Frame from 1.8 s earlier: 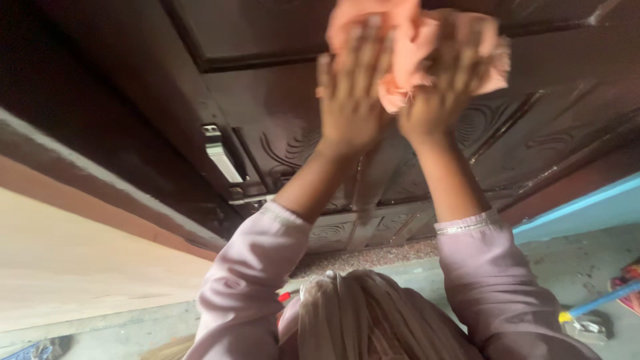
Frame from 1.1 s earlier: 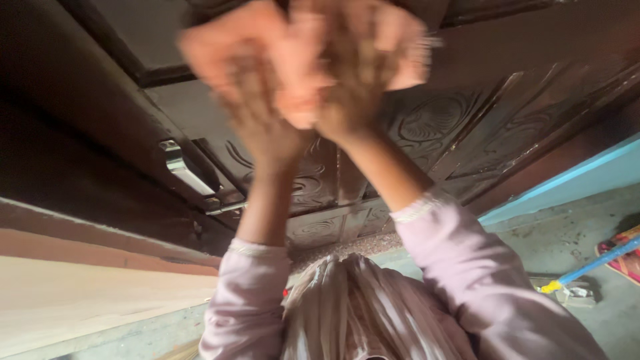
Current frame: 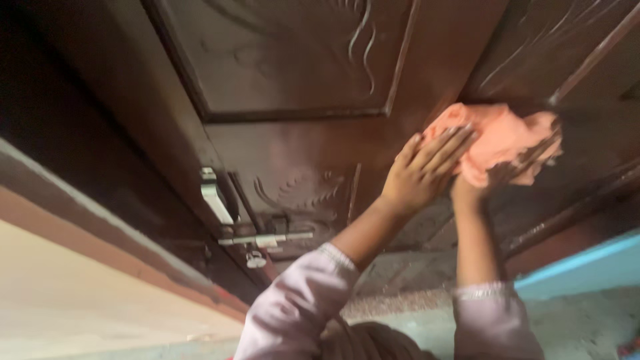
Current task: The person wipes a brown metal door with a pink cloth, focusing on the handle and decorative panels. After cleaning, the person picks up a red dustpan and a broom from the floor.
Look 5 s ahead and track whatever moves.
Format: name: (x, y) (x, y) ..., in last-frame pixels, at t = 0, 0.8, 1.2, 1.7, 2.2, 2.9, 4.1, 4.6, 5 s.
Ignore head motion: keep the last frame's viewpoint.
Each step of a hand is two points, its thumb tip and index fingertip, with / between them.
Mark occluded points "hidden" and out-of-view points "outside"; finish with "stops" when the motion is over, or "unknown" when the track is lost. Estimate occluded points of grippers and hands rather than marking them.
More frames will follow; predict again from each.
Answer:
pink cloth: (495, 140) (206, 152) (384, 136) (465, 140) (223, 143) (347, 135) (324, 129) (256, 143) (515, 116)
left hand: (453, 163)/(469, 133) (223, 172)/(167, 155) (377, 161)/(353, 122) (429, 161)/(439, 132) (238, 150)/(183, 126) (357, 140)/(302, 134) (324, 149)/(295, 118) (274, 143)/(230, 132) (505, 140)/(495, 103)
right hand: (463, 147)/(474, 119) (199, 170)/(182, 141) (373, 156)/(398, 121) (434, 155)/(449, 136) (228, 160)/(213, 126) (352, 155)/(349, 122) (315, 156)/(320, 139) (270, 172)/(259, 138) (511, 143)/(557, 111)

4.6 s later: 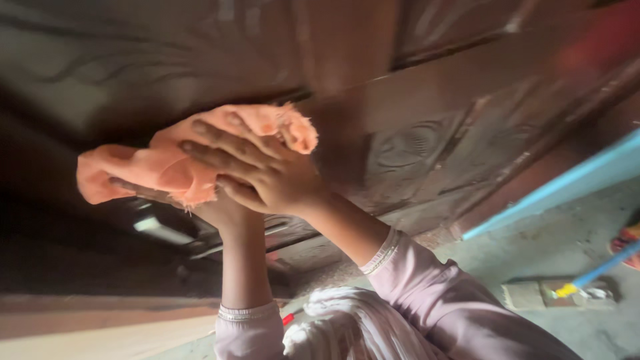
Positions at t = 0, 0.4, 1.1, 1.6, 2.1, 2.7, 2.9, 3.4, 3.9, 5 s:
pink cloth: (195, 155) (483, 48) (629, 22) (259, 115) (135, 167) (521, 48) (611, 55) (539, 94) (320, 154) outside
left hand: (220, 145)/(166, 146) (477, 79)/(457, 38) (573, 62)/(606, 23) (265, 141)/(220, 123) (160, 171)/(117, 169) (500, 85)/(511, 52) (559, 103)/(588, 67) (489, 133)/(503, 104) (330, 152)/(308, 132) (633, 9)/outside
right hand: (217, 186)/(192, 152) (483, 83)/(532, 30) (572, 47)/(609, 7) (262, 144)/(254, 99) (147, 189)/(109, 160) (528, 83)/(553, 50) (588, 83)/(609, 61) (526, 111)/(516, 91) (319, 186)/(323, 187) (633, 6)/outside

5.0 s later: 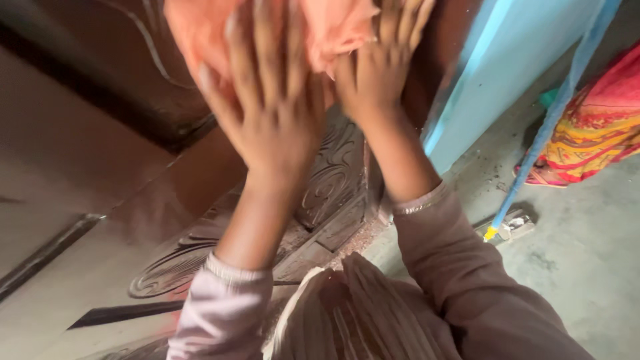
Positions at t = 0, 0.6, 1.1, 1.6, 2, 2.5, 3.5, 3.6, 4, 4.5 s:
pink cloth: (285, 35) (376, 104) (374, 76) (439, 15) (392, 81) (253, 180) (76, 307) (120, 265) (266, 160) (163, 235)
left hand: (311, 78)/(285, 26) (366, 134)/(371, 105) (368, 112)/(361, 80) unknown
right hand: (340, 50)/(368, 7) (346, 101)/(365, 68) (364, 93)/(393, 53) (440, 12)/outside (389, 96)/(415, 71) (223, 194)/(219, 157) (88, 314)/(36, 293) (139, 267)/(105, 236) (273, 169)/(294, 126) (174, 235)/(158, 201)

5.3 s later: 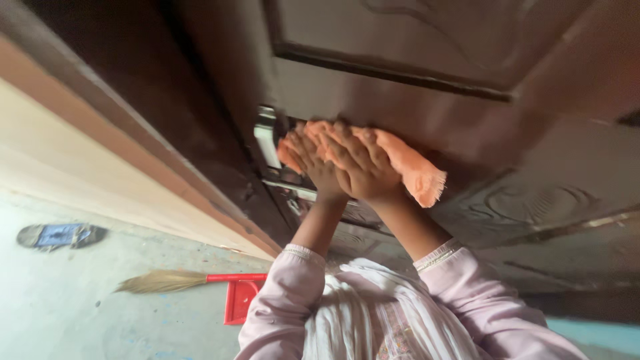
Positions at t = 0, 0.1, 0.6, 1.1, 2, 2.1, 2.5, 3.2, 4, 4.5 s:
pink cloth: (365, 155) (381, 163) (526, 182) (575, 207) (334, 139) (335, 146) (357, 165) (424, 167) (346, 161) (417, 184)
left hand: (347, 152)/(321, 134) (366, 164)/(345, 149) (528, 196)/(518, 160) (543, 217)/(562, 195) (326, 138)/(297, 118) (325, 145)/(297, 126) (350, 166)/(333, 147) (423, 177)/(410, 147) (358, 168)/(334, 137) (434, 203)/(420, 171)
right hand: (335, 157)/(328, 130) (346, 170)/(341, 143) (522, 198)/(532, 166) (570, 222)/(618, 200) (310, 151)/(300, 124) (310, 158)/(301, 133) (339, 184)/(325, 161) (417, 186)/(422, 158) (335, 174)/(329, 151) (425, 202)/(431, 178)

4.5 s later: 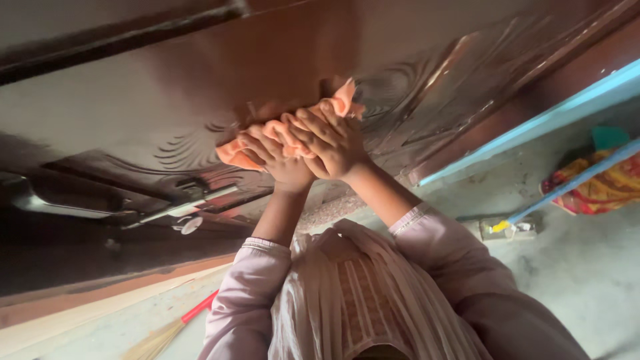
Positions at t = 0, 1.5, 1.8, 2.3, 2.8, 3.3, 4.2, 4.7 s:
pink cloth: (288, 132) (372, 114) (400, 74) (369, 127) (363, 99) outside (491, 50) (487, 49)
left hand: (317, 138)/(285, 117) (375, 122)/(381, 98) (383, 80)/(395, 52) (367, 128)/(373, 108) (351, 144)/(346, 119) (402, 47)/outside (489, 76)/(503, 49) (479, 92)/(480, 58)
right hand: (302, 147)/(292, 121) (376, 138)/(398, 115) (408, 74)/(444, 47) (368, 133)/(384, 111) (376, 114)/(404, 78) (411, 20)/outside (485, 66)/(521, 39) (473, 74)/(493, 48)

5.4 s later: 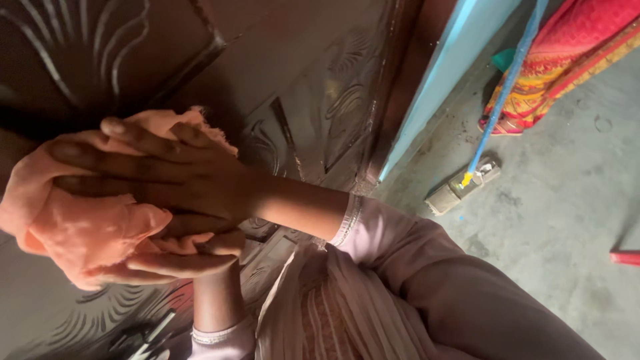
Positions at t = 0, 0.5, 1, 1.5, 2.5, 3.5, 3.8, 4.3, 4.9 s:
pink cloth: (110, 200) (268, 79) (327, 55) (199, 151) (88, 264) (147, 122) (220, 99) (230, 73) (217, 104)
left hand: (211, 221)/(133, 221) (226, 167)/(135, 176) (330, 129)/(301, 99) (179, 238)/(110, 215) outside (78, 293)/(21, 288) (174, 233)/(113, 229) (172, 201)/(121, 202) (134, 240)/(149, 230)
right hand: (152, 177)/(132, 137) (254, 39)/outside (288, 36)/outside (202, 153)/(177, 95) (182, 160)/(138, 135) unknown

